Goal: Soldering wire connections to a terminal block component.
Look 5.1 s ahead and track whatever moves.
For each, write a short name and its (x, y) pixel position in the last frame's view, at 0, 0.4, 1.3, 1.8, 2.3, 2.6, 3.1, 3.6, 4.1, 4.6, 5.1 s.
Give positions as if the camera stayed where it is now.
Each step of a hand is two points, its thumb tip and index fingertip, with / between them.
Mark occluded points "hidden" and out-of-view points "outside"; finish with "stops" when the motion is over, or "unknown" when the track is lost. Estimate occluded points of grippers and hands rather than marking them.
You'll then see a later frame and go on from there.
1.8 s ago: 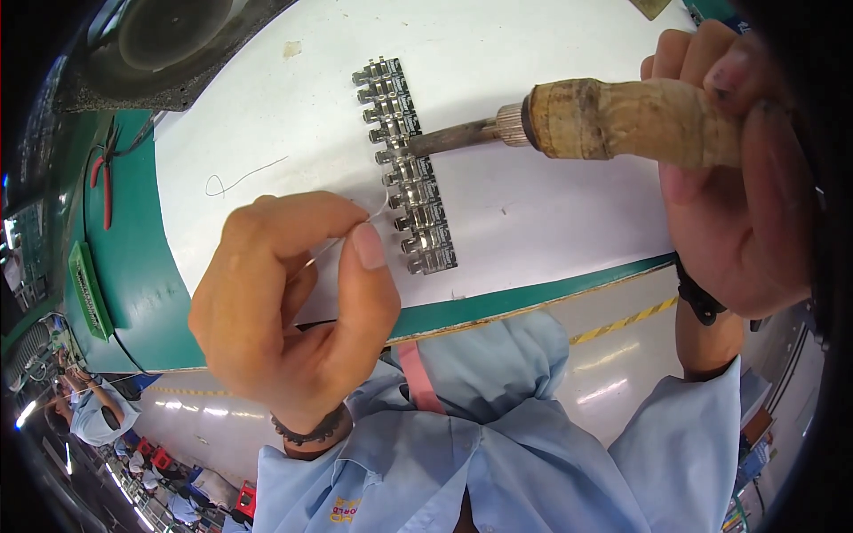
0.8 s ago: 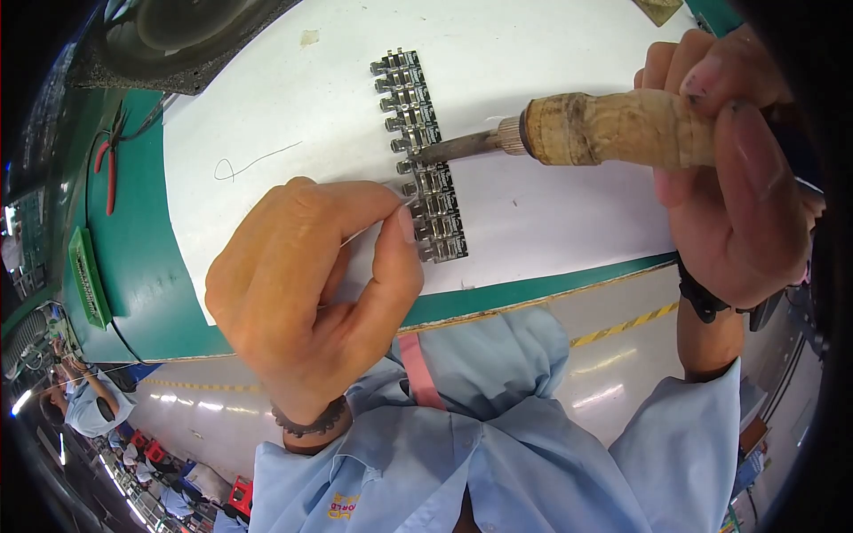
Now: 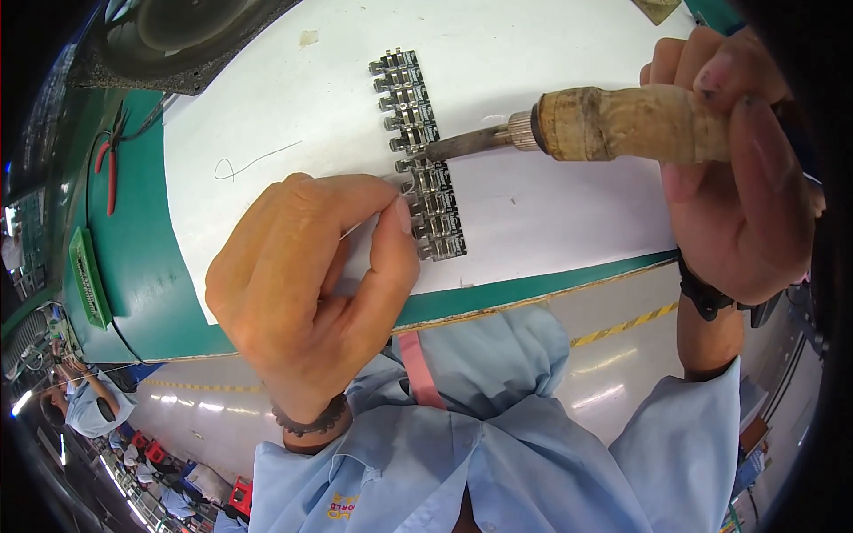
soldering iron with cork-wrapped handle: (609, 123) (588, 126) (593, 129) (592, 130) (587, 123) (586, 118) (666, 164) (626, 228) (596, 205) (595, 207) (619, 209)
long thin solder wire: (384, 207) (405, 186) (403, 193) (400, 190) (401, 178) (331, 226) (338, 238) (350, 237) (350, 238) (354, 226) (351, 248)
left hand: (386, 201)/(377, 198) (389, 194)/(384, 192) (388, 200)/(383, 198) (386, 197)/(383, 195) (376, 196)/(371, 189) (340, 225)/(322, 223) (348, 230)/(324, 246) (364, 227)/(345, 235) (363, 225)/(343, 238) (364, 220)/(353, 233) (368, 232)/(351, 252)
right hand: (749, 104)/(705, 46) (754, 123)/(716, 67) (764, 144)/(736, 103) (765, 153)/(737, 115) (767, 154)/(740, 122) (766, 153)/(740, 124) (769, 200)/(737, 164) (712, 238)/(656, 194) (723, 240)/(673, 200) (724, 238)/(678, 203) (704, 234)/(723, 222)

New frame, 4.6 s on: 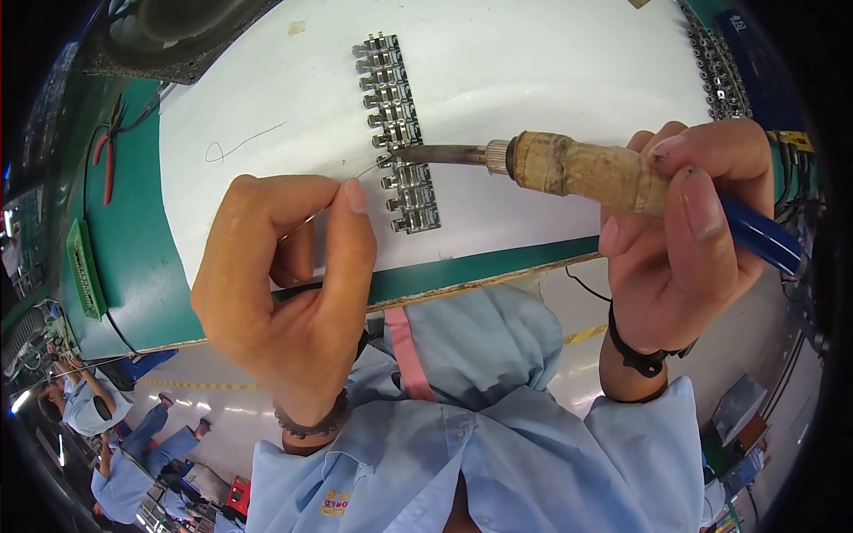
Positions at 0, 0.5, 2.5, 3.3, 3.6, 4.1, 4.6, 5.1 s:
soldering iron with cork-wrapped handle: (570, 168) (597, 171) (579, 154) (621, 196) (619, 163) (589, 109) (572, 123) (566, 124)
long thin solder wire: (333, 201) (330, 222) (336, 210) (337, 229) (316, 217) (333, 206) (338, 205) (331, 222)
left hand: (344, 196)/(331, 207) (348, 208)/(329, 226) (353, 192)/(338, 202) (350, 214)/(332, 225) (345, 197)/(326, 206) (359, 191)/(343, 195) (356, 192)/(344, 197) (352, 200)/(339, 207)
right hand: (710, 192)/(658, 161) (692, 198)/(707, 172) (714, 172)/(660, 144) (756, 209)/(717, 162) (765, 211)/(711, 129) (768, 160)/(707, 52) (734, 157)/(682, 48) (707, 152)/(665, 75)

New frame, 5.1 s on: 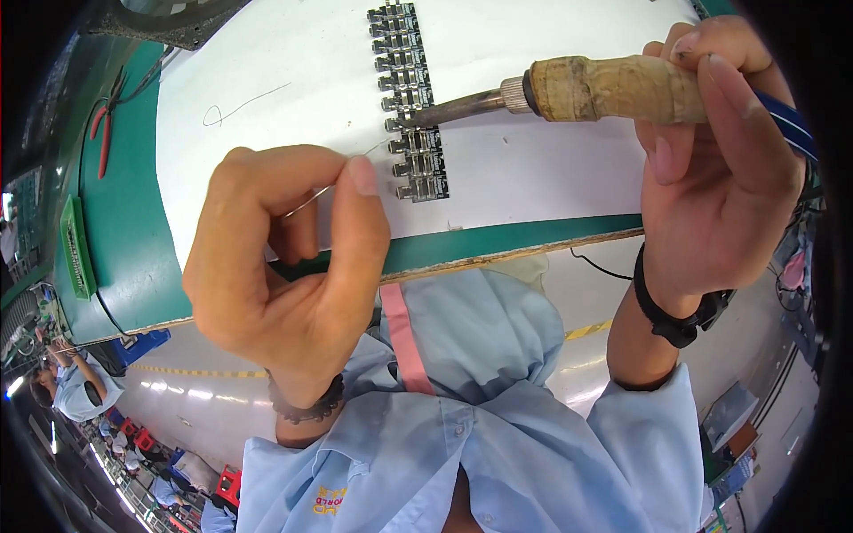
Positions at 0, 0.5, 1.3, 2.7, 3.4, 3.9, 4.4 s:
soldering iron with cork-wrapped handle: (592, 88) (652, 163) (600, 146) (612, 140) (603, 131) (600, 127) (636, 143)
long thin solder wire: (333, 184) (345, 187) (349, 185) (355, 197) (352, 197) (359, 192) (322, 195)
left hand: (357, 162)/(343, 167) (367, 168)/(347, 176) (376, 165)/(363, 173) (371, 177)/(351, 189) (369, 177)/(349, 190) (379, 173)/(355, 184) (340, 215)/(298, 216)
right hand: (729, 130)/(692, 42) (705, 182)/(713, 118) (702, 186)/(730, 162) (690, 166)/(714, 105) (735, 188)/(722, 121) (733, 154)/(705, 114) (748, 168)/(709, 131)

